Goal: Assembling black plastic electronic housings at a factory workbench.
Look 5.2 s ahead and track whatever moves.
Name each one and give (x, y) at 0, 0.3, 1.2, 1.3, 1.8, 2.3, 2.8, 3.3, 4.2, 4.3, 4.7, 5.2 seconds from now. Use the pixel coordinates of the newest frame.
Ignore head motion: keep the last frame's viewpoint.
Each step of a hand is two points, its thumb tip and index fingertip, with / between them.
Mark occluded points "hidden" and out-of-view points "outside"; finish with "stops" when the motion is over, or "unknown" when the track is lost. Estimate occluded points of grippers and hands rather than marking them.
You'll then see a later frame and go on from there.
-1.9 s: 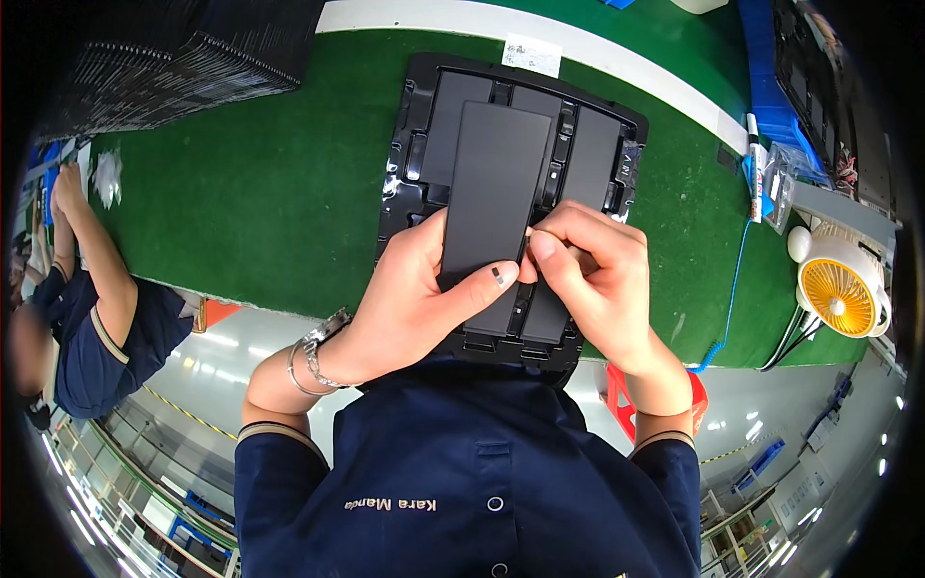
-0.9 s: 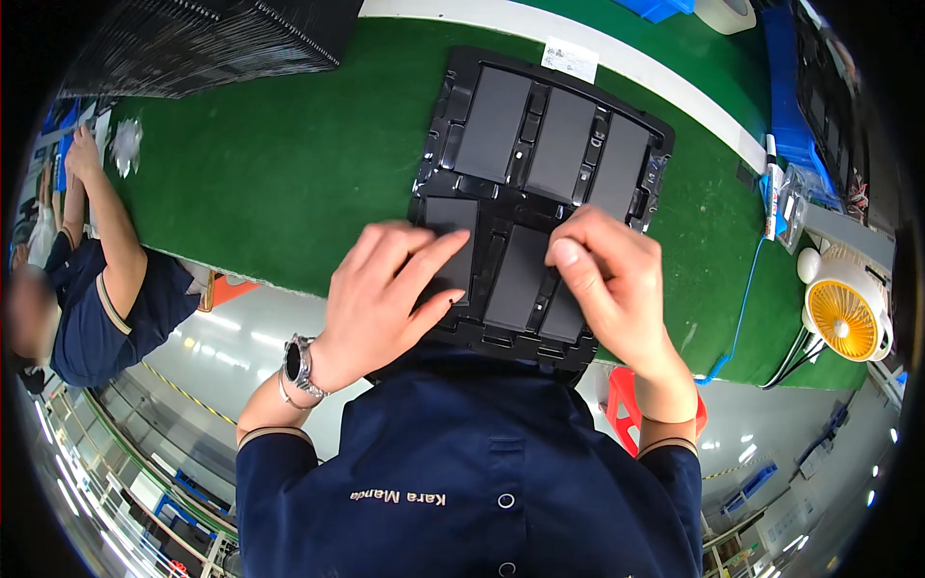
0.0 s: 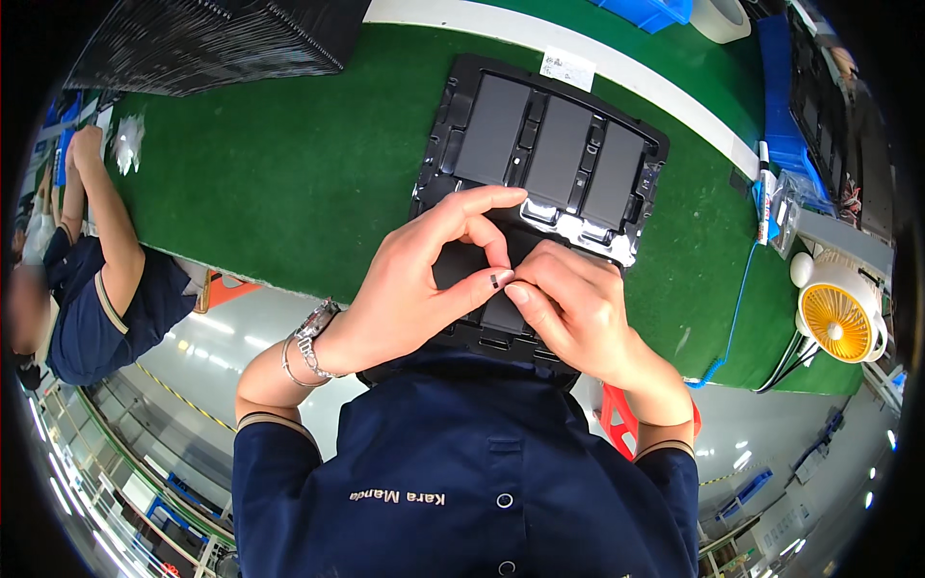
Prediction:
black rectangular panel: (503, 309) (503, 309) (523, 270) (524, 270) (505, 261) (511, 198) (535, 204) (538, 202) (498, 195) (500, 205) (529, 270) (522, 273)
left hand: (498, 279)/(517, 193) (499, 270)/(524, 181) (501, 336)/(534, 279) (503, 333)/(532, 283) (517, 317)/(521, 235) (523, 260)/(532, 244) (524, 262)/(534, 239) (538, 266)/(533, 240) (510, 249)/(521, 236) (495, 242)/(521, 240) (497, 298)/(500, 226) (504, 327)/(535, 268)
right hand: (507, 288)/(514, 282) (510, 282)/(522, 277) (582, 240)/(591, 254) (592, 232)/(597, 251) (593, 244)/(596, 261) (555, 252)/(552, 258) (558, 243)/(557, 249) (561, 241)/(557, 247) (581, 217)/(581, 223) (601, 208)/(592, 217) (604, 202)/(593, 214) (592, 206)/(586, 215)

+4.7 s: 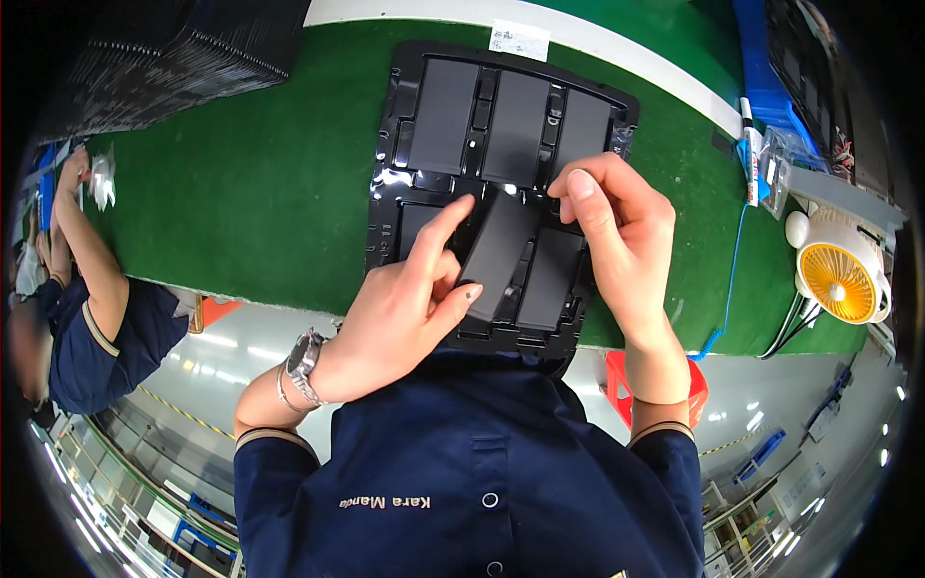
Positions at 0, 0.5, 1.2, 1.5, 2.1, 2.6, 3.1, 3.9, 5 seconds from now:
black rectangular panel: (497, 257) (492, 260) (481, 302) stops
black rectangular panel: (549, 279) (549, 279) hidden hidden (550, 287) (559, 264) (445, 167) (478, 178) (483, 183)
left hand: (469, 289)/(464, 214) (482, 318)/(506, 254) (459, 263)/(479, 188) (459, 261)/(489, 181) (524, 330)/(539, 272) (547, 311)/(548, 210) (465, 239)/(392, 120) (483, 262)/(508, 229) (491, 263)/(508, 220)
right hand: (567, 177)/(559, 190) (555, 183)/(551, 193) (482, 274)/(503, 269) (486, 273)/(509, 269) (555, 218)/(567, 232) (634, 176)/(619, 204) (569, 207)/(572, 221) (531, 228)/(527, 241) (526, 226)/(524, 241)

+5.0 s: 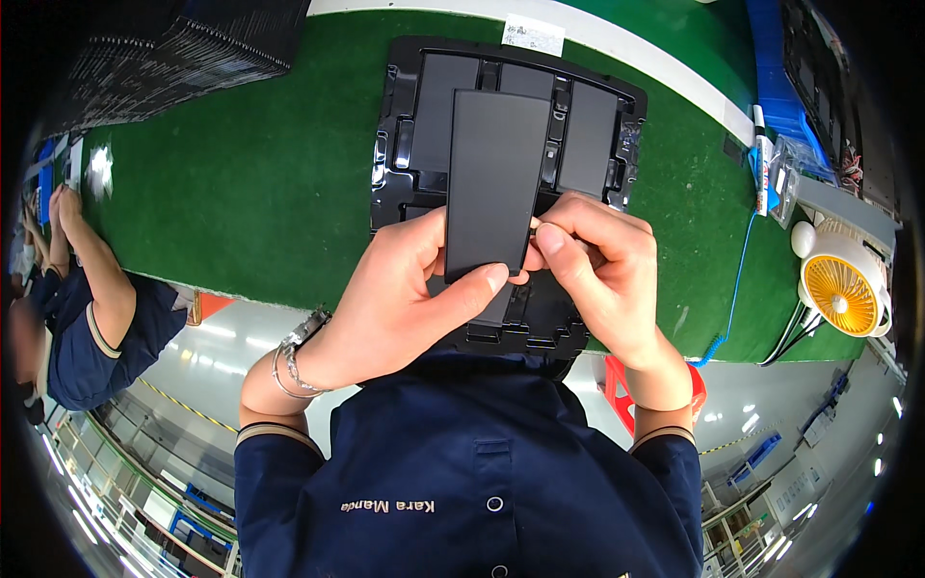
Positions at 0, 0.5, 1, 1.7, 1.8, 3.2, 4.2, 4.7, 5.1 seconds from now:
black rectangular panel: (493, 309) (493, 309) (493, 309) (493, 309) (493, 309) (493, 309) (491, 269) (476, 251) (484, 231)
black rectangular panel: (494, 188) (471, 186) (488, 204) (507, 217) (505, 216) (550, 278) (558, 283) (555, 278) hidden
small white-handled blade tool: hidden (624, 155) (686, 198) stops
left hand: (499, 270)/(518, 225) (492, 263)/(511, 226) (516, 280)/(499, 188) (513, 278)/(482, 197) (510, 277)/(481, 198) (537, 277)/(564, 339) (489, 328)/(476, 224) (481, 316)/(485, 255) (501, 296)/(486, 227)
right hand: (536, 232)/(533, 247) (631, 154)/(630, 156) (561, 265)/(559, 259) (534, 259)/(538, 260) (533, 258)/(537, 258) (569, 230)/(597, 224) (582, 264)/(589, 235) (543, 319)/(562, 249) (517, 292)/(521, 290)

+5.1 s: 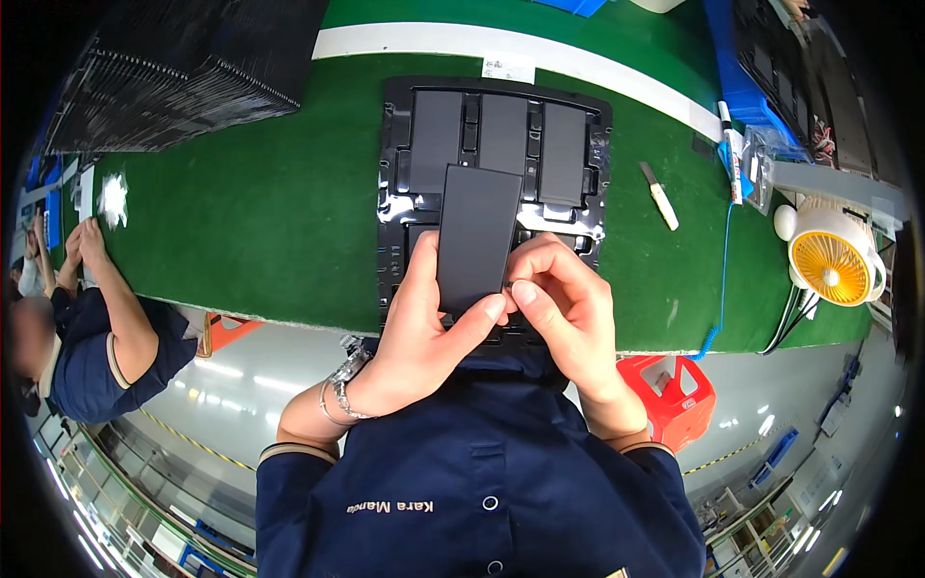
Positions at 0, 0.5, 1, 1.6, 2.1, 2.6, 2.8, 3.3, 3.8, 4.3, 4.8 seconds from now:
black rectangular panel: (432, 253) (432, 253) (432, 253) (432, 253) (431, 270) (420, 265) (425, 268) (426, 246) (436, 239) stops
black rectangular panel: (476, 240) (472, 238) (466, 233) (514, 287) (518, 260) (493, 272) (492, 279) (490, 267) stops
left hand: (496, 298)/(478, 238) (487, 297)/(456, 241) (487, 294)/(460, 243) (503, 288)/(519, 342) (430, 328)/(425, 282) (422, 308)/(403, 229) (429, 323)/(433, 265) (455, 300)/(442, 241) (472, 298)/(448, 231) (473, 301)/(438, 237) (469, 301)/(425, 231)
right hand: (509, 292)/(513, 291) (500, 284)/(507, 277) (495, 273)/(500, 277) (524, 245)/(542, 237) (553, 240)/(533, 204) (509, 285)/(499, 233) (504, 325)/(489, 257) (496, 306)/(499, 274) (482, 284)/(481, 283) (479, 287)/(487, 281) (475, 289)/(479, 278)

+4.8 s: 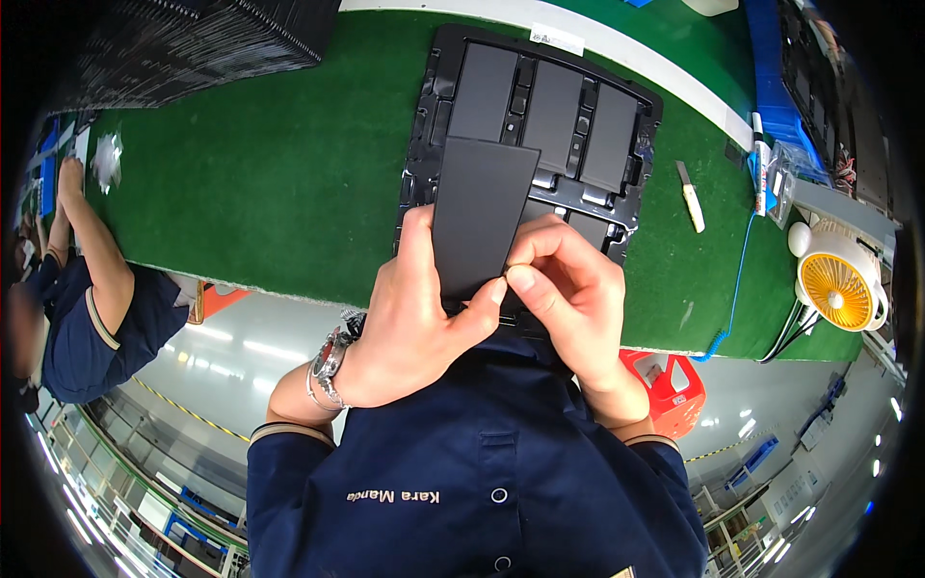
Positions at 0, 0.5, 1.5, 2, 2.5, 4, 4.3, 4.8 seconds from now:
black rectangular panel: (481, 217) (482, 214) (528, 274) (453, 237) (453, 224) stops
black rectangular panel: (483, 94) (483, 94) (483, 94) (479, 101) (493, 108) (448, 207) (446, 206) (511, 250)
left hand: (498, 286)/(457, 206) (502, 289)/(464, 213) (522, 271)/(539, 329) (429, 291)/(432, 225) (428, 251)/(459, 220) (488, 276)/(452, 210) (484, 273)/(453, 205) (500, 257)/(532, 305)
right hand: (508, 275)/(513, 263) (513, 269)/(510, 266) (537, 236)/(558, 229) (490, 135)/(500, 66) (523, 145)/(550, 141) (495, 252)/(493, 255) (501, 251)/(496, 244) (546, 188)/(556, 189)

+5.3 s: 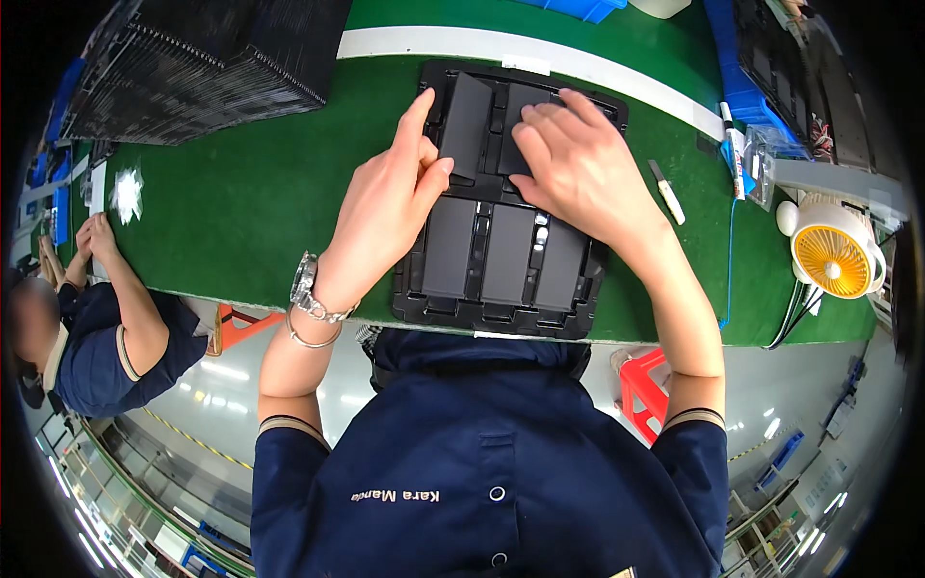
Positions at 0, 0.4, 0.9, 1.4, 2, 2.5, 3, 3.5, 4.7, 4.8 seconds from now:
black rectangular panel: (464, 127) (465, 102) stops
black rectangular panel: (523, 127) (503, 187) (459, 188) (478, 199) (468, 201) (468, 201) (513, 256) (470, 202) stops
left hand: (446, 163)/(436, 102) (461, 191)/(503, 191) (496, 246)/(472, 192) (495, 263)/(460, 199) (497, 266)/(468, 205) (498, 264)/(476, 203) (508, 258)/(537, 295) (502, 267)/(470, 206) (498, 266)/(455, 204) (498, 267)/(458, 203)
right hand: (528, 180)/(528, 133) (532, 223)/(541, 213) (510, 232)/(508, 230) (505, 244)/(509, 239) (499, 243)/(506, 245) (517, 224)/(506, 208) (535, 211)/(546, 206) (521, 251)/(519, 249) (514, 242)/(506, 243) (512, 242)/(507, 246)

